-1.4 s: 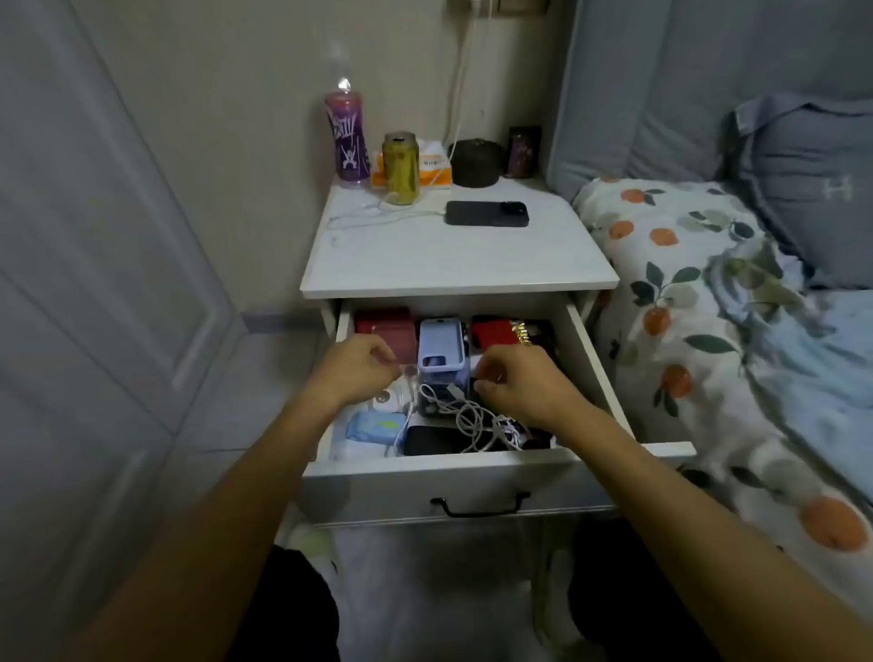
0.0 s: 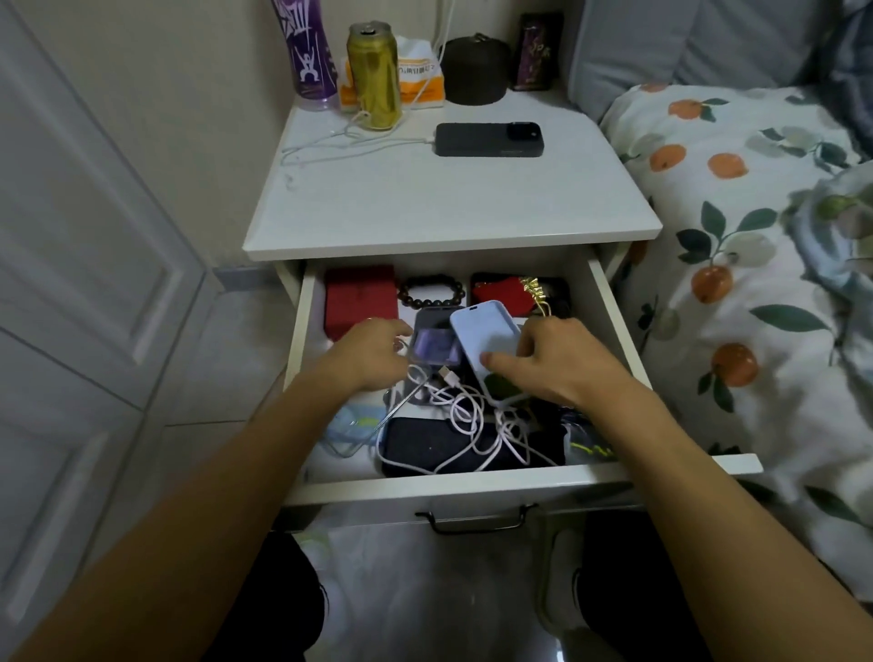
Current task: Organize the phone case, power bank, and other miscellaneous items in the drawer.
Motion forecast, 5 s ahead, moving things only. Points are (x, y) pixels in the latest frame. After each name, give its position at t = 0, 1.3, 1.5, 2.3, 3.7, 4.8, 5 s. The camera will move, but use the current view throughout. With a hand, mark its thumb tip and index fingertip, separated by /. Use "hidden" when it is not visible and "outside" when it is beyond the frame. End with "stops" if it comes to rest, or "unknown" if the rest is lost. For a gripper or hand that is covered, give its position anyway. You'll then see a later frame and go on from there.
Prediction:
light blue phone case: (492, 349) (498, 340) (496, 339) (486, 352) (495, 319) (466, 347) (477, 352)
red box: (360, 299) (362, 292) (356, 282) (362, 403) (356, 377) stops
black power bank: (443, 445) (443, 445) (443, 445) (443, 445) (477, 426) (359, 316) (366, 322)
black-rimmed phone case with magnetic ring: (521, 292) (521, 292) (521, 292) (521, 292) (521, 292) (521, 292) (513, 317)
clear phone case: (382, 400) (391, 425) (391, 425) (391, 425) hidden hidden hidden
small purple plastic box: (436, 345) (436, 345) (436, 345) (436, 345) (436, 345) (445, 388) (456, 413)
tangled white charging cable: (471, 416) (471, 416) (471, 416) (471, 416) (542, 415) (505, 453) (505, 453)
red pouch with gold trim: (507, 296) (507, 296) (507, 296) (507, 296) (507, 296) (507, 296) (536, 322)
left hand: (402, 359)/(413, 336) (394, 335)/(381, 286) (423, 311)/(373, 281) (408, 389)/(373, 365) (424, 443)/(432, 412) (344, 314)/(329, 317) (349, 315)/(335, 321)
right hand: (487, 357)/(524, 357) (454, 371)/(452, 320) (457, 366)/(453, 325) (486, 379)/(472, 354) (500, 388)/(497, 389) (440, 378)/(443, 338) (462, 405)/(467, 388)

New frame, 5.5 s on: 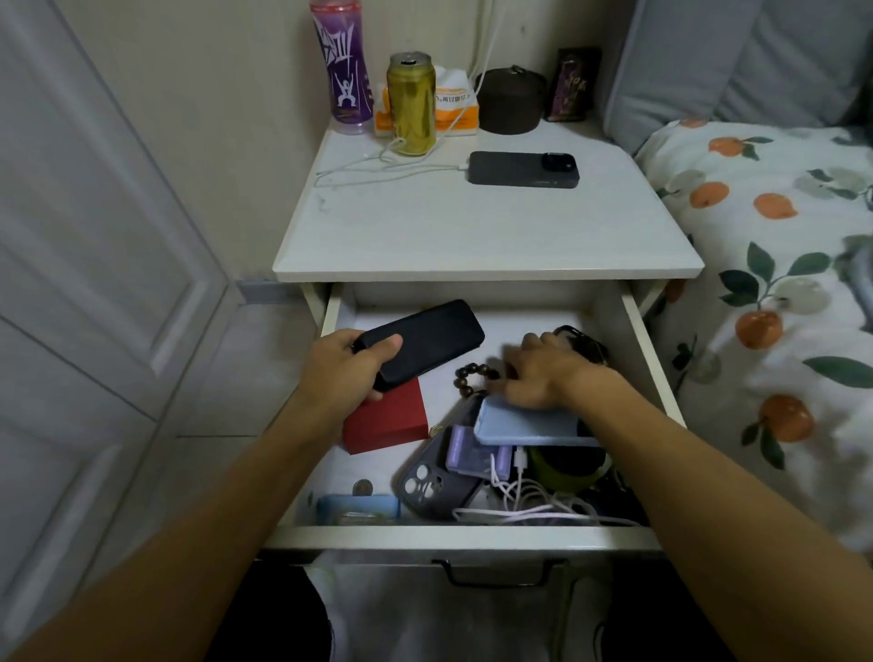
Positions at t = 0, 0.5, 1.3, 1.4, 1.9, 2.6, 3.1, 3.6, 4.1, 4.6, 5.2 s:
light blue phone case: (537, 423) (537, 423) (537, 423) (537, 423) (537, 423) (537, 423) (537, 423) (537, 423) (537, 423) (534, 408) (450, 423)
red box: (385, 416) (385, 416) (388, 325) (387, 317) stops
black power bank: (420, 343) (480, 326) (507, 333) (507, 332) (527, 329) (522, 335) (505, 335) (477, 308) (484, 313) (474, 315) (474, 315)
black-rimmed phone case with magnetic ring: (578, 344) hidden hidden hidden hidden hidden hidden (580, 339) (552, 355) (554, 344) (549, 316)
small gold bead: hidden hidden hidden hidden hidden (428, 378) (407, 453) stops
left hand: (398, 333)/(390, 346) (447, 327)/(435, 318) (409, 357)/(424, 310) (379, 346)/(417, 302) (426, 327)/(434, 320) (397, 401)/(435, 385) (425, 392)/(428, 380) (407, 349)/(419, 330) (454, 331)/(471, 304) (485, 407)/(528, 376) (454, 365)/(458, 345)
right hand: (484, 385)/(507, 369) (508, 310)/(505, 324) (529, 320)/(534, 330) (529, 321)/(534, 331) (552, 317)/(569, 328) (542, 322)/(554, 328) (526, 327)/(528, 333) (497, 318)/(505, 324) (551, 337)/(556, 313) (569, 337)/(575, 323) (600, 301)/(606, 305)

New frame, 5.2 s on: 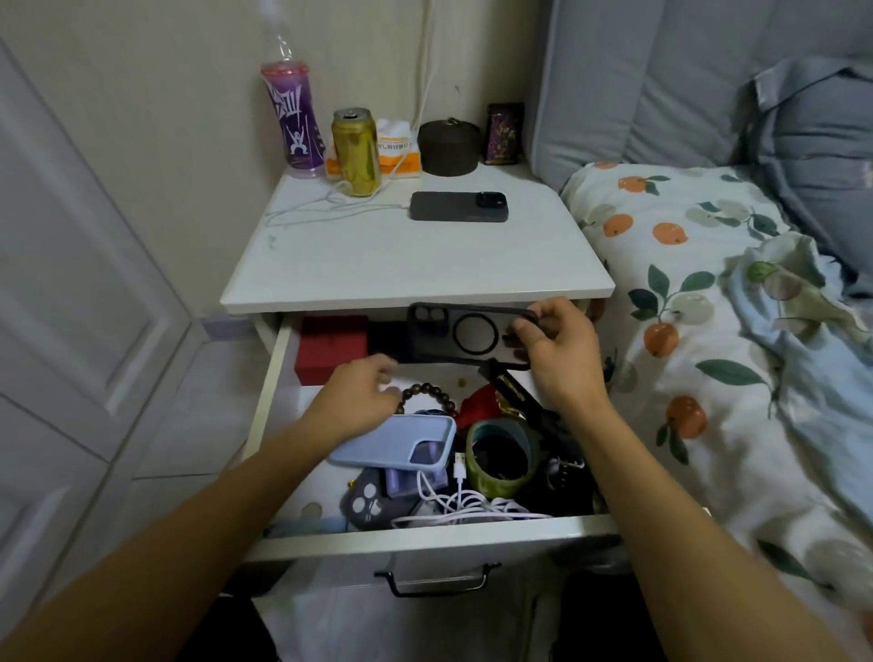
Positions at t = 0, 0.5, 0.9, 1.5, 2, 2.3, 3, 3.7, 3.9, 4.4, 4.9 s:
light blue phone case: (393, 442) (393, 442) (393, 442) (393, 442) (377, 434) (390, 429) (392, 428) (345, 409) (321, 425) (320, 402) (296, 427)
black-rimmed phone case with magnetic ring: (473, 334) (421, 354) (420, 358) (354, 396) (314, 428) (325, 430) (321, 433) (294, 452) (294, 452) (294, 452) hidden
left hand: (395, 386)/(401, 367) (374, 359)/(375, 363) (378, 364)/(367, 356) (317, 396)/(302, 380) (285, 415)/(289, 403) (292, 426)/(296, 419) (330, 494)/(353, 412) (305, 390)/(313, 386) (271, 384)/(291, 387) (272, 400)/(261, 376) (277, 409)/(274, 395)
right hand: (520, 320)/(524, 323) (471, 348)/(477, 347) (463, 366)/(473, 358) (401, 357)/(401, 367) (374, 478)/(370, 395) (385, 463)/(390, 401) (389, 461)/(398, 403) (357, 449)/(352, 365) (343, 428)/(359, 393) (350, 415)/(353, 416) (338, 446)/(339, 445)

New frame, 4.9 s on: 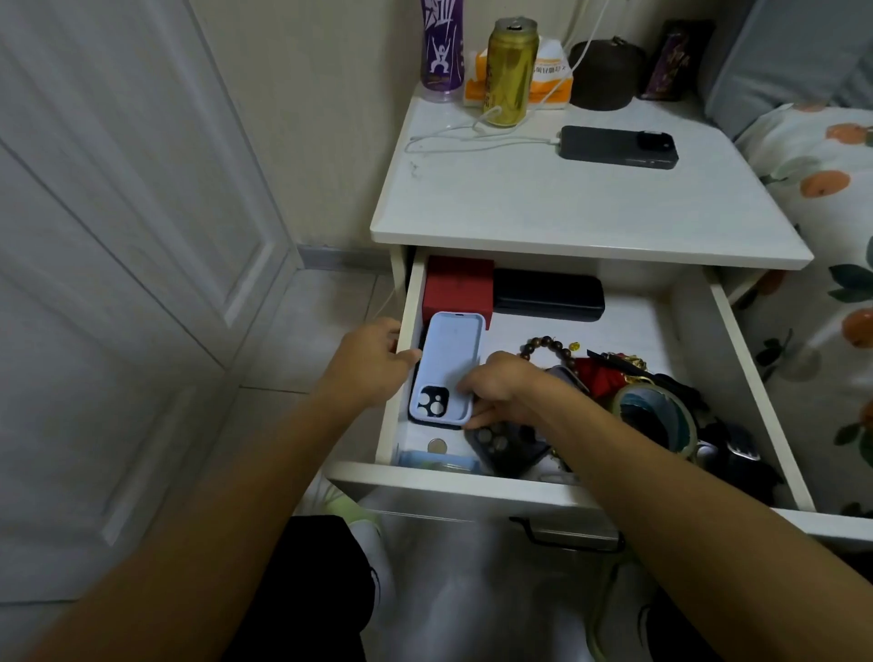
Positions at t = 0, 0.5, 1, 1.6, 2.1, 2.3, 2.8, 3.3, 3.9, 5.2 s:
light blue phone case: (447, 366) (440, 372) (439, 369) (440, 373) (471, 382) (471, 382) (471, 382) (471, 382) hidden hidden
gray phone case: (510, 440) (510, 440) (510, 440) (510, 440) (510, 440) (525, 423) (516, 347) (457, 370) (444, 370) (446, 374)
left hand: (419, 345)/(411, 330) (419, 345)/(410, 328) (419, 346)/(412, 333) (427, 360)/(411, 331) (515, 375)/(511, 351) (528, 390)/(530, 362) (492, 316)/(490, 316) (423, 345)/(413, 307) (422, 345)/(414, 301) (455, 362)/(465, 333)
right hand: (468, 390)/(469, 388) (459, 372)/(474, 374) (468, 368)/(480, 363) (446, 367)/(472, 356) (586, 385)/(580, 376) (627, 406)/(596, 388) (560, 346)/(562, 367) (477, 371)/(488, 377) (463, 357)/(481, 373) (556, 374)/(550, 373)

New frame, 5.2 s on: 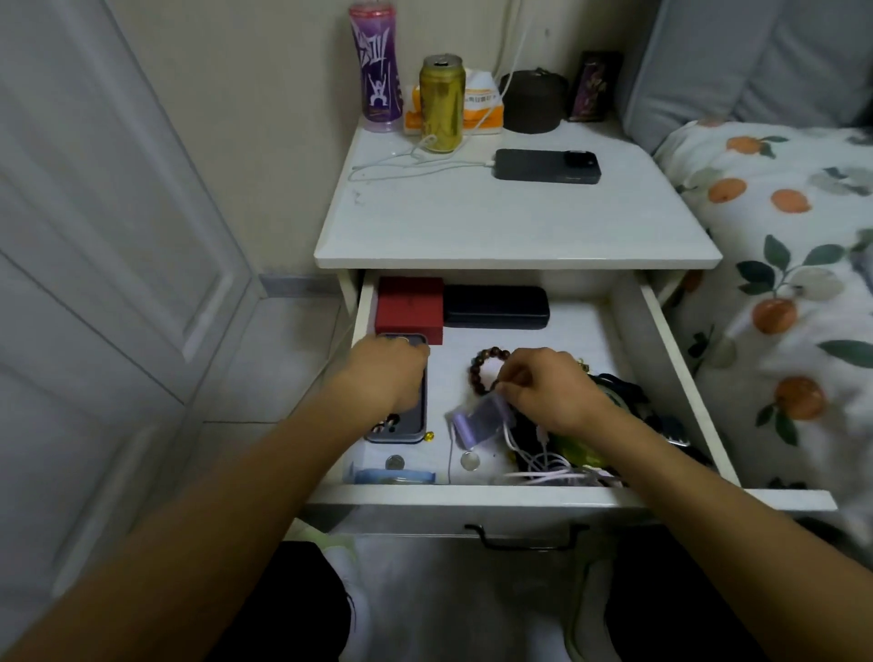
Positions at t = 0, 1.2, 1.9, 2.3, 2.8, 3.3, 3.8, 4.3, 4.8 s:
gray phone case: (401, 390) (425, 371) stops
clear phone case: hidden hidden (498, 472) (498, 472) (493, 463) (461, 382) (425, 374) stops
tangled white charging cable: (548, 465) (548, 465) (569, 463) (529, 387) (514, 396) (542, 442) stops
roll of yellowish tape: (584, 445) (609, 382) (623, 379) stops
left hand: (409, 378)/(420, 350) (559, 440)/(540, 411) (553, 482)/(560, 479) (516, 371)/(524, 380) (470, 465)/(462, 438) (413, 399)/(420, 381) (405, 382)/(399, 369) (457, 379)/(435, 338) (435, 379)/(423, 390)
right hand: (504, 382)/(499, 381) (614, 416)/(613, 335) (623, 457)/(604, 422) (594, 414)/(595, 412) (517, 476)/(513, 456) (483, 350)/(462, 358) (499, 394)/(507, 407) (488, 394)/(473, 397) (484, 394)/(475, 397)

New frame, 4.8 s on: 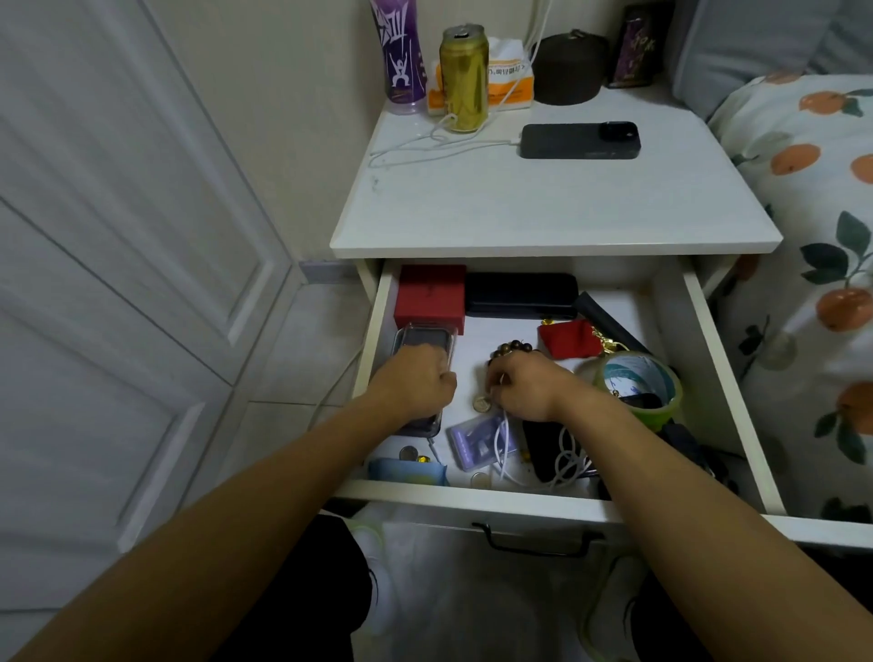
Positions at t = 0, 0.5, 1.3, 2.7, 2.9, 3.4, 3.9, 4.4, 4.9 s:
clear phone case: (426, 371) (419, 376) (416, 375) (411, 367) (410, 358) stops
small purple plastic box: (482, 440) (482, 440) (482, 440) (482, 440) (482, 440) (496, 432) (442, 384) (387, 390) (429, 392)
tangled white charging cable: (548, 450) (548, 450) (548, 450) (548, 450) (548, 450) (567, 461) (566, 450) (564, 408) (564, 408)
small light blue packet: (406, 472) (406, 472) (406, 472) (406, 472) (406, 472) (406, 472) (406, 472) (399, 466) (495, 437)
left hand: (447, 371)/(432, 382) (451, 375)/(431, 377) (416, 432)/(452, 384) (447, 345)/(454, 329) (451, 356)/(466, 347) (495, 466)/(488, 411) (455, 419)/(465, 365) (394, 422)/(400, 358) (440, 429)/(443, 369)
right hand: (497, 387)/(489, 389) (495, 389)/(488, 389) (487, 398)/(489, 392) (514, 318)/(510, 284) (505, 341)/(496, 318) (541, 427)/(548, 432) (529, 405)/(519, 391) (423, 470)/(416, 463) (499, 431)/(495, 431)

